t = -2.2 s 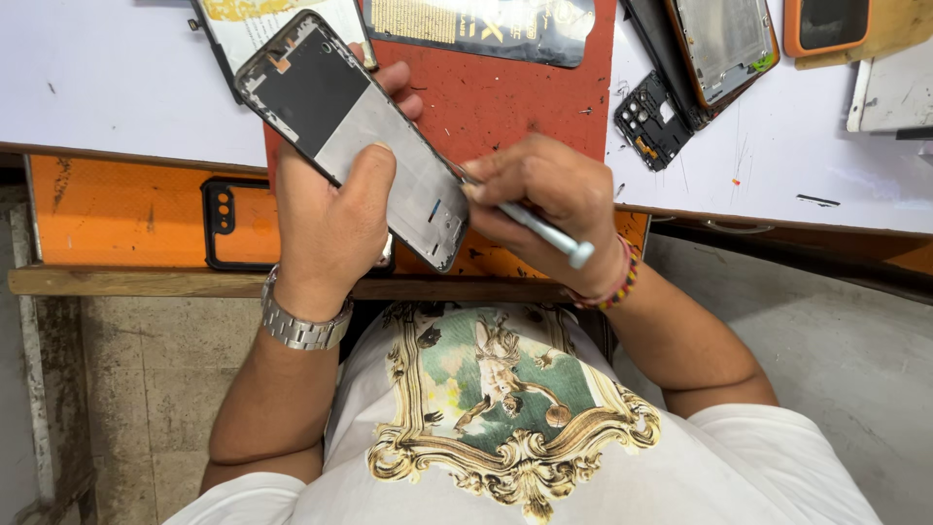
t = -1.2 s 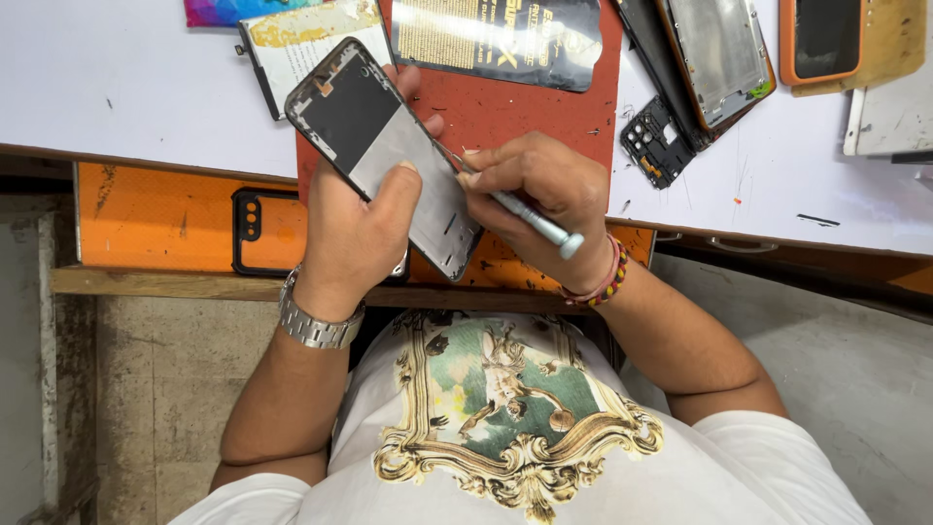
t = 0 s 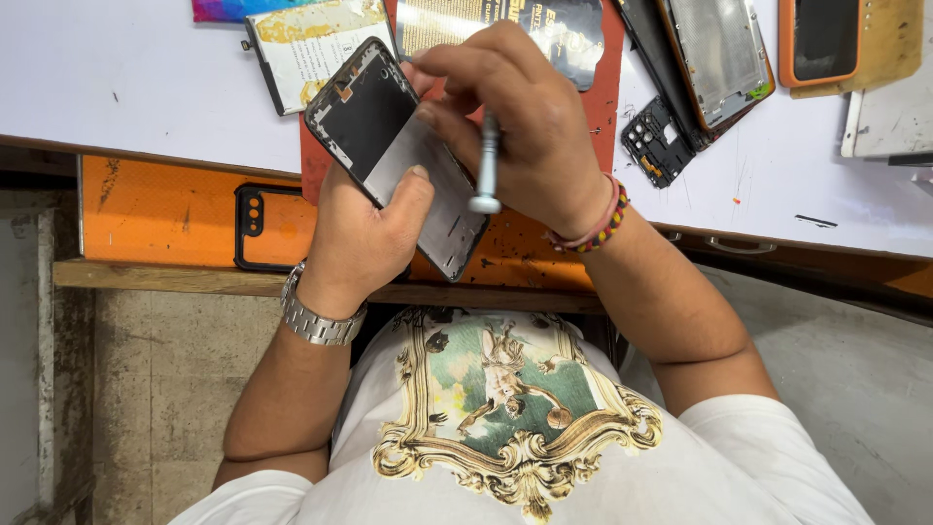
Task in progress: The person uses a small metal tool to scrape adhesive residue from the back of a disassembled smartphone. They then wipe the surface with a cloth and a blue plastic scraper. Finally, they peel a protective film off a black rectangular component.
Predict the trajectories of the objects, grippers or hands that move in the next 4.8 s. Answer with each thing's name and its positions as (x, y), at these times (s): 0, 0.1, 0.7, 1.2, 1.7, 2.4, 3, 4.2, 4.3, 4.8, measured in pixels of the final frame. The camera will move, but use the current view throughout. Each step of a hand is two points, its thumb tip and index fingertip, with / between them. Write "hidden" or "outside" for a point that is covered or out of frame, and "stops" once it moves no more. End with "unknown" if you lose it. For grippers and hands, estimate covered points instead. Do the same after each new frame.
disassembled smartphone frame: (398, 157) (400, 159) (397, 158) (355, 170) (488, 252) (465, 207) (405, 144) (402, 146) stops
small metal scraping tool: (488, 152) (474, 144) (550, 135) (567, 207) (648, 168) (556, 111) (584, 233) (554, 262) (546, 266) (545, 251)
left hand: (417, 176)/(415, 108) (424, 172)/(427, 146) (412, 174)/(408, 77) (387, 194)/(335, 81) (474, 427)/(477, 206) (485, 186)/(473, 29) (394, 122)/(302, 13) (388, 125)/(312, 22) (384, 130)/(301, 29) (380, 135)/(298, 36)
right hand: (430, 108)/(420, 63) (420, 106)/(413, 70) (504, 72)/(480, 83) (502, 186)/(513, 153) (578, 150)/(564, 137) (493, 116)/(467, 101) (533, 216)/(550, 217) (505, 238)/(532, 243) (503, 241)/(526, 246) (493, 222)/(517, 226)

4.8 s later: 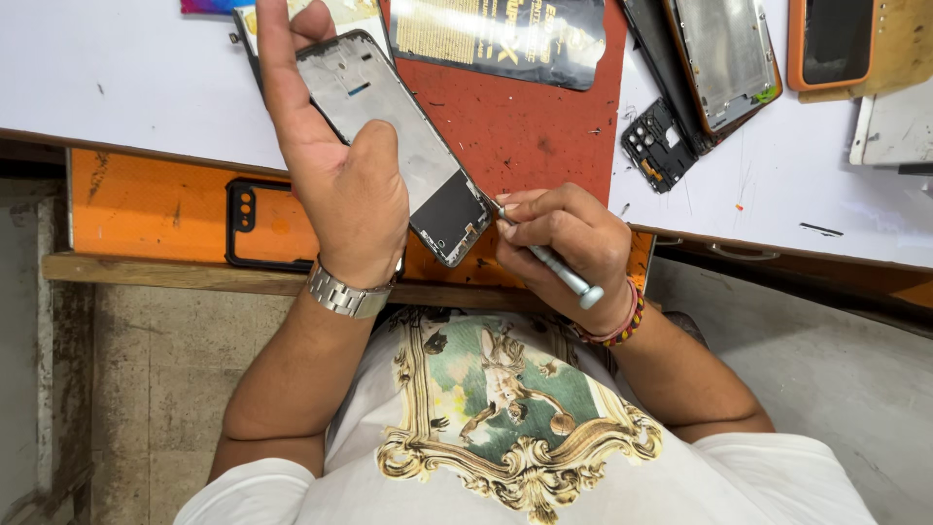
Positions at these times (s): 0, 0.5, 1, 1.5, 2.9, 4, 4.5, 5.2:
disassembled smartphone frame: (395, 146) (394, 144) (391, 143) (412, 169) (435, 200) (438, 211) (446, 215) (445, 219)
small metal scraping tool: (542, 254) (516, 206) (523, 222) (541, 212) (521, 177) (519, 177) (509, 153) (582, 165)
left hand: (377, 132)/(293, 29) (381, 129)/(293, 16) (380, 127)/(286, 11) (397, 147)/(309, 35) (423, 184)/(348, 69) (425, 192)/(365, 70) (440, 212)/(389, 88) (434, 207)/(378, 81)
right hand: (490, 222)/(514, 227) (482, 191)/(496, 186) (476, 192)/(494, 193) (493, 194)/(507, 186) (474, 165)/(494, 155) (472, 148)/(491, 145) (457, 117)/(466, 108) (545, 86)/(528, 115)

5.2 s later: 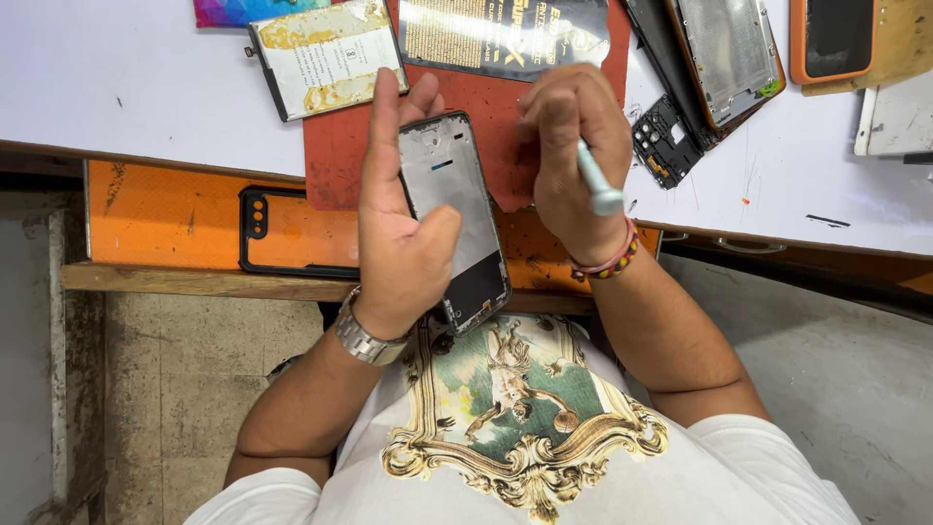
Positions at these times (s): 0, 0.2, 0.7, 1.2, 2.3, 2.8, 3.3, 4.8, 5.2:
disassembled smartphone frame: (453, 220) (451, 222) (460, 226) (461, 225) (460, 226) (462, 225) (464, 224) (459, 222) (407, 174)
small metal scraping tool: (588, 163) (561, 167) (528, 202) (539, 204) (544, 190) (537, 189) (536, 192) (574, 164) (632, 212)
left hand: (441, 209)/(385, 86) (438, 207)/(382, 84) (454, 207)/(403, 82) (453, 201)/(400, 80) (453, 205)/(400, 84) (457, 204)/(405, 82) (461, 201)/(408, 82) (452, 204)/(400, 82) (401, 167)/(322, 41)
right hand: (550, 87)/(533, 116) (504, 148)/(524, 144) (483, 176)/(503, 169) (485, 173)/(509, 172) (491, 161)/(517, 162) (489, 162)/(513, 160) (492, 164)/(514, 166) (520, 134)/(534, 131) (589, 149)/(591, 135)

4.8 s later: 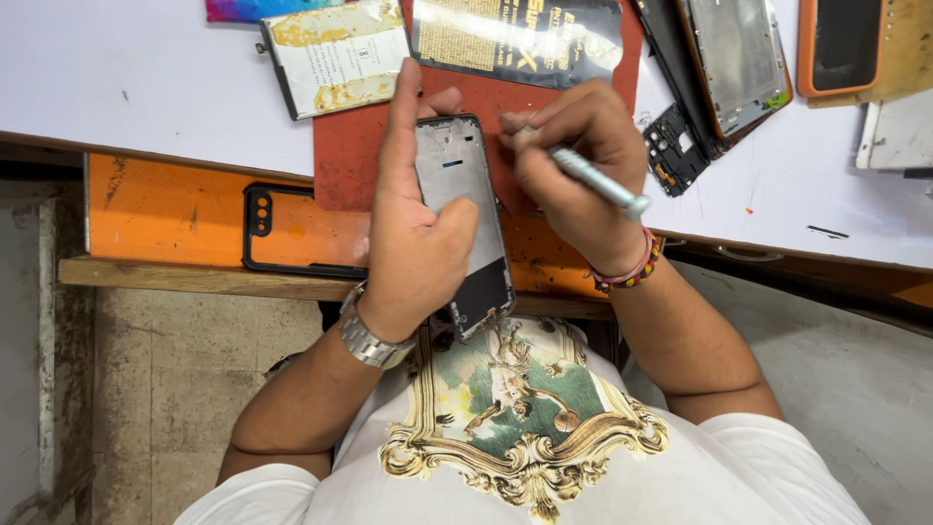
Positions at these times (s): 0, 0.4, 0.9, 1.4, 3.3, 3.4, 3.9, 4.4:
disassembled smartphone frame: (464, 223) (415, 175) (499, 121) (525, 110) (382, 145) (394, 148) (365, 140) (400, 144)
small metal scraping tool: (580, 169) (638, 219) (641, 257) (659, 234) hidden hidden hidden hidden
dusty pink cloth: hidden hidden hidden hidden outside (490, 11) (479, 94) (531, 61)
left hand: (456, 205)/(408, 81) (408, 168)/(336, 39) (396, 116)/(299, 27) (348, 155)/(279, 79) (305, 135)/(386, 76) (312, 130)/(396, 93) (296, 128)/(376, 86) (335, 131)/(398, 106)
right hand: (527, 137)/(541, 135) (597, 155)/(599, 141) (584, 194)/(597, 170) (603, 173)/(619, 159) outside (477, 148)/(465, 130) (458, 248)/(411, 250) (479, 224)/(417, 216)

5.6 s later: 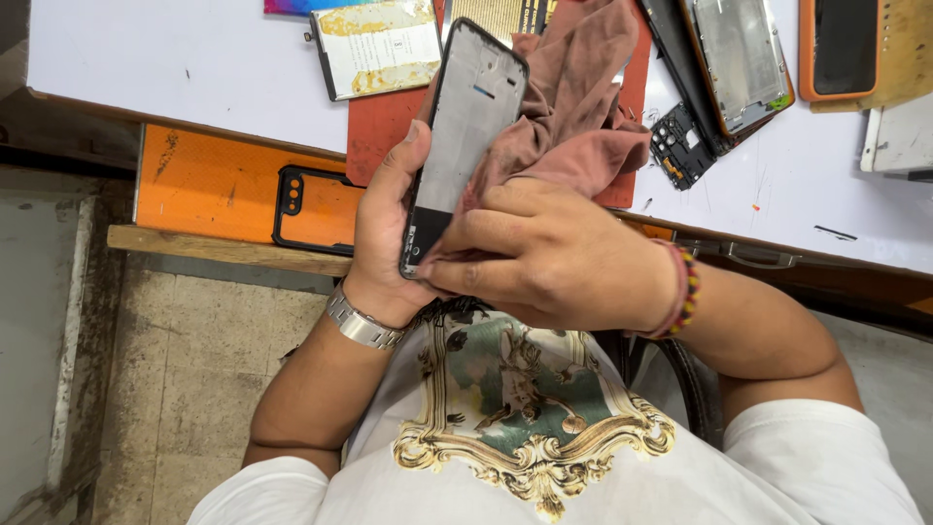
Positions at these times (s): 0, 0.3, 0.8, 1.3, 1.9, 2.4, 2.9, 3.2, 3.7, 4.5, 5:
disassembled smartphone frame: (461, 149) (468, 154) (467, 154) (483, 179) (414, 140) (391, 143) (413, 139) (438, 139) (455, 152) stops
dusty pink cloth: (569, 117) (577, 85) (566, 117) (575, 47) (553, 93) hidden hidden hidden hidden hidden hidden
blue plastic brush: hidden hidden hidden hidden hidden hidden hidden (537, 249) (479, 271) (509, 369) (485, 264)
left hand: (410, 126)/(478, 116) (412, 132)/(472, 135) (416, 121)/(483, 113) (436, 151)/(492, 116) (350, 116)/(399, 58) (318, 118)/(391, 76) (337, 119)/(408, 71) (369, 122)/(453, 95) (386, 133)/(473, 99) (383, 147)/(476, 106) (386, 139)/(472, 109)
right hand: (469, 292)/(428, 275) (520, 216)/(512, 192) (511, 276)/(479, 262) (515, 112)/(503, 101) (541, 135)/(538, 20) unknown

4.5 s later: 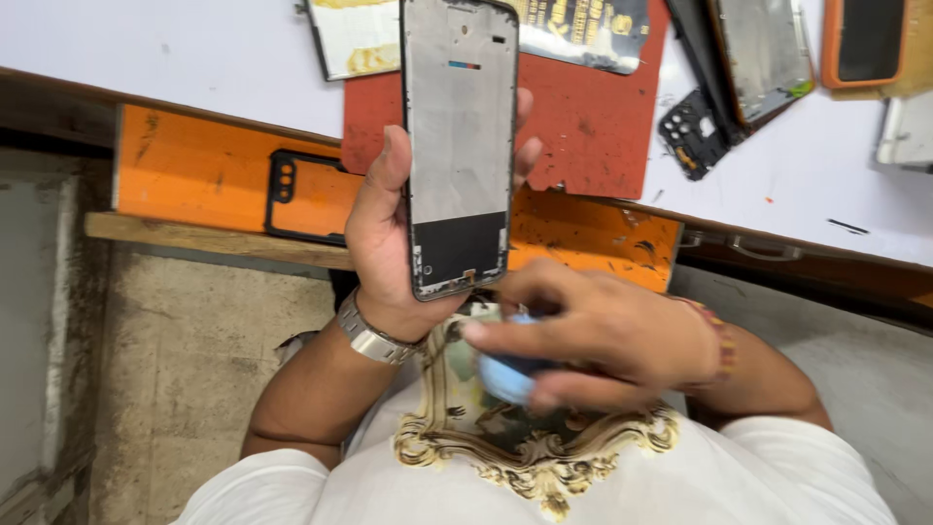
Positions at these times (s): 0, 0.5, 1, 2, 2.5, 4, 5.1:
disassembled smartphone frame: (459, 146) (453, 142) (449, 147) (483, 148) (454, 141) (463, 150) (492, 154)
blue plastic brush: (510, 365) (487, 256) (499, 265) (525, 189) (586, 181) hidden (515, 199)
left hand: (381, 132)/(479, 88) (384, 122)/(475, 91) (378, 128)/(467, 91) (412, 125)/(501, 117) (381, 108)/(473, 85) (379, 123)/(482, 85) (424, 127)/(518, 117)
right hand: (529, 382)/(478, 310) (477, 297)/(461, 263) (492, 296)/(473, 258) (517, 244)/(508, 217) (559, 222)/(590, 150) (524, 246)/(525, 216) (567, 244)/(536, 238)

